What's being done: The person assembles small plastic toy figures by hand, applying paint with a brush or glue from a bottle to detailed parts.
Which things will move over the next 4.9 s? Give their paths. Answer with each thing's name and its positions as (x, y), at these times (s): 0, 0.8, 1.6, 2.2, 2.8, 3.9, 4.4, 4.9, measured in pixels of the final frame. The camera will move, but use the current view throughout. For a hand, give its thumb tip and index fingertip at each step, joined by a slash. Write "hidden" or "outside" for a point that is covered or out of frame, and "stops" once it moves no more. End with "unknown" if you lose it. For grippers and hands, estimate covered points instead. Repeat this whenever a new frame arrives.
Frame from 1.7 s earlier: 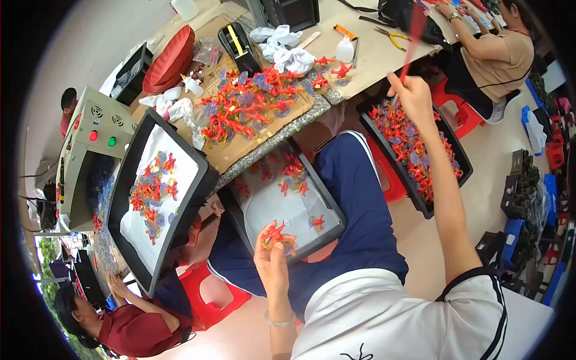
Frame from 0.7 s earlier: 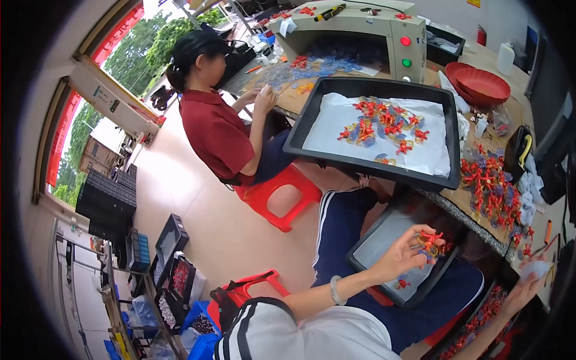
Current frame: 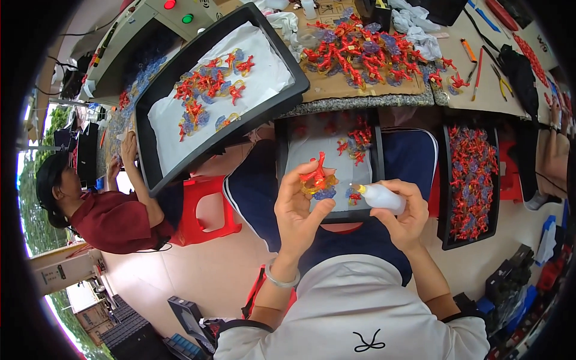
white glue bottle with yellow tip: (382, 197) (373, 197) (371, 197) (370, 200) (372, 204) (376, 207) stops
left hand: (333, 200)/(313, 163) (324, 201)/(307, 162) (325, 204)/(308, 159) (324, 205)/(308, 160) (322, 207)/(306, 161) stops
right hand: (370, 211)/(385, 184) (362, 208)/(374, 181) (361, 209)/(373, 182) (363, 207)/(374, 184) (365, 211)/(376, 187) (370, 213)/(381, 189) stops

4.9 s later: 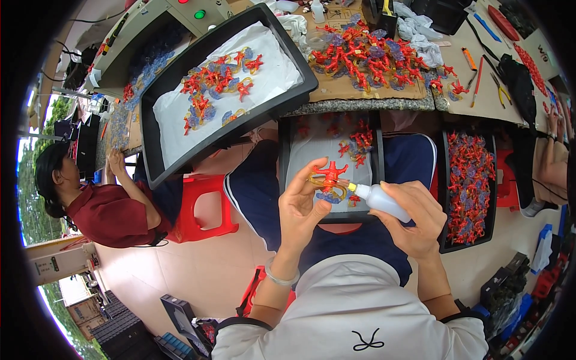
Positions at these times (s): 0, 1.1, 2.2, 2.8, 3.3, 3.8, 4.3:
red, yellow and blue toy figure: (331, 182) (334, 179) (355, 195) (351, 198) (360, 187) stops
white glue bottle with yellow tip: (383, 202) (446, 162) (492, 96) stops
left hand: (333, 203)/(321, 161) (339, 200)/(323, 157) (348, 212)/(347, 166) (343, 206)/(354, 176) (347, 192)/(344, 179) (350, 193)/(349, 180) (349, 191)/(349, 179)
right hand: (375, 210)/(387, 184) (446, 165)/(449, 142) (482, 108)/(481, 102) (363, 196)/(360, 188) (369, 188)/(374, 186) (372, 188)/(377, 188) (376, 188)/(380, 186)

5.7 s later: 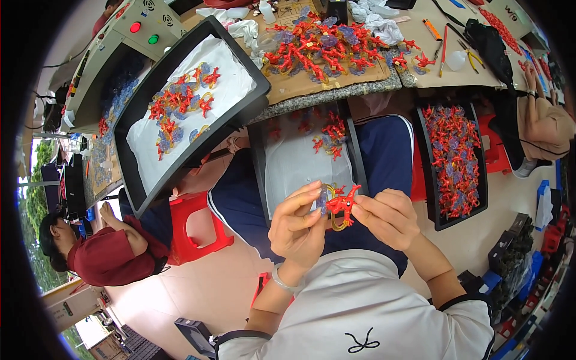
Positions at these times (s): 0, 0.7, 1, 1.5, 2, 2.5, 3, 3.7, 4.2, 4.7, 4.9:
red, yellow and blue toy figure: (338, 205) (341, 194) (342, 190) (343, 182) (341, 182) (328, 179) (287, 188) (286, 180) (260, 200) (288, 176) (310, 178)
crumpled white tissue: (245, 31) (245, 31) (245, 31) (245, 31) (245, 31) (245, 31) (245, 31) (245, 31) (241, 28) (330, 67) (340, 150)
left hand: (326, 206)/(315, 216) (326, 205)/(316, 189) (335, 204)/(322, 176) (341, 202)/(329, 177) (342, 199)/(325, 175) (326, 196)/(310, 172) (291, 204)/(272, 186) (287, 196)/(271, 178) (263, 212)/(248, 198) (282, 185)/(273, 167) (301, 181)/(295, 162)
right hand: (354, 214)/(356, 207) (360, 198)/(361, 194) (362, 193)/(361, 188) (361, 169)/(353, 169) (359, 168)/(353, 167) (378, 121)/(376, 113) (432, 18)/(432, 14) (367, 24)/(365, 17) (252, 51)/(248, 50) (341, 47)/(325, 38) (352, 127)/(339, 121)

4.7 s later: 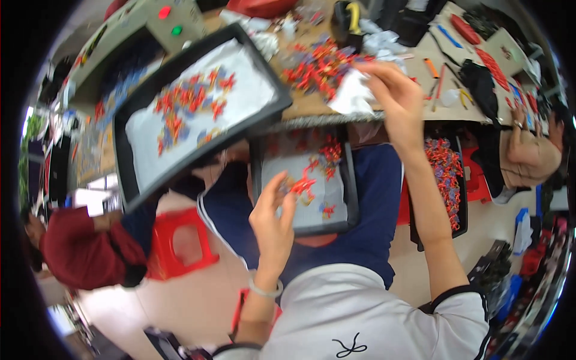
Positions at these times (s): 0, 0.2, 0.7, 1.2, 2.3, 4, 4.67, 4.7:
red, yellow and blue toy figure: (298, 187) (319, 190) (317, 189) (323, 213) (308, 204) (290, 204) (333, 192) (334, 192)
crumpled white tissue: (353, 94) (350, 168) (328, 204) (370, 153) (340, 168) (280, 65) stops
left hand: (291, 195)/(285, 177) (310, 193)/(307, 175) (313, 195)/(312, 179) (314, 209)/(315, 193) (306, 200)/(322, 194) (285, 200)/(308, 188) (328, 204)/(336, 202) (331, 206)/(332, 200)
right hand: (366, 78)/(355, 69) (363, 148)/(354, 141) (328, 198)/(324, 187) (369, 145)/(363, 137) (362, 164)/(351, 145) (278, 32)/(274, 28) (338, 185)/(333, 183) (340, 184)/(335, 182)

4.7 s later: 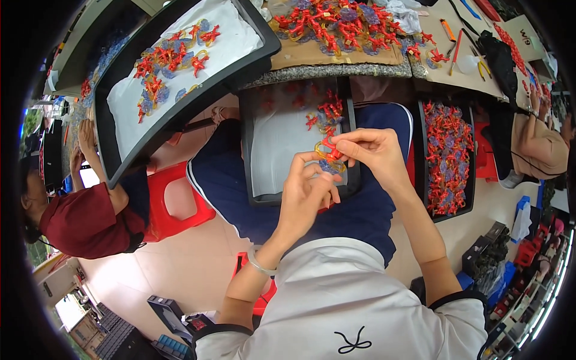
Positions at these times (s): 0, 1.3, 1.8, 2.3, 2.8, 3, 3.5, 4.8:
red, yellow and blue toy figure: (330, 156) (335, 157) (329, 154) (324, 154) (323, 154) (320, 157) (320, 155) (324, 166)
left hand: (326, 173)/(328, 165) (332, 169)/(326, 158) (327, 165)/(320, 146) (322, 164)/(315, 139) (319, 163)/(315, 141) (318, 166)/(313, 142) (318, 164)/(314, 141) (316, 178)/(316, 152)
right hand: (338, 147)/(332, 143) (349, 154)/(346, 145) (346, 155)/(345, 142) (341, 165)/(339, 150) (337, 166)/(337, 150) (334, 171)/(335, 153) (333, 168)/(336, 152) (338, 182)/(339, 167)

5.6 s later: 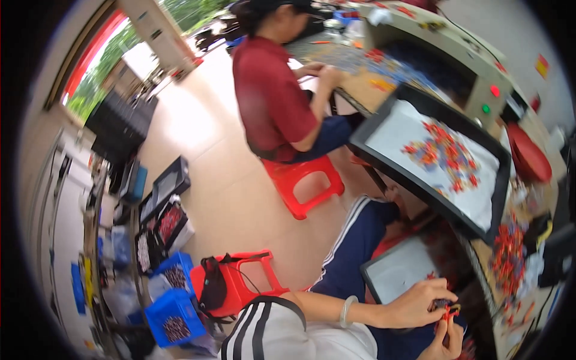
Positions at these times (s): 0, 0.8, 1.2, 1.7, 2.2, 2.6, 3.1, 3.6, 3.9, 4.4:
red, yellow and blue toy figure: (446, 310) (428, 303) (423, 303) (420, 305) (446, 315) (445, 316) (443, 316) (443, 316) (444, 319) (446, 323)
left hand: (441, 310)/(454, 297) (423, 305)/(437, 288) (422, 306)/(432, 291) (414, 305)/(429, 287) (437, 316)/(453, 306) (436, 318)/(450, 308) (434, 316)/(449, 307) (435, 318)/(449, 308) (436, 316)/(450, 308) (429, 323)/(453, 312)
right hand: (444, 321)/(452, 315) (430, 316)/(440, 308) (427, 314)/(434, 307) (424, 312)/(432, 306) (439, 327)/(451, 324) (439, 329)/(450, 324) (438, 327)/(449, 324) (438, 328)/(448, 325) (441, 329)/(449, 324) (449, 330)/(449, 326)

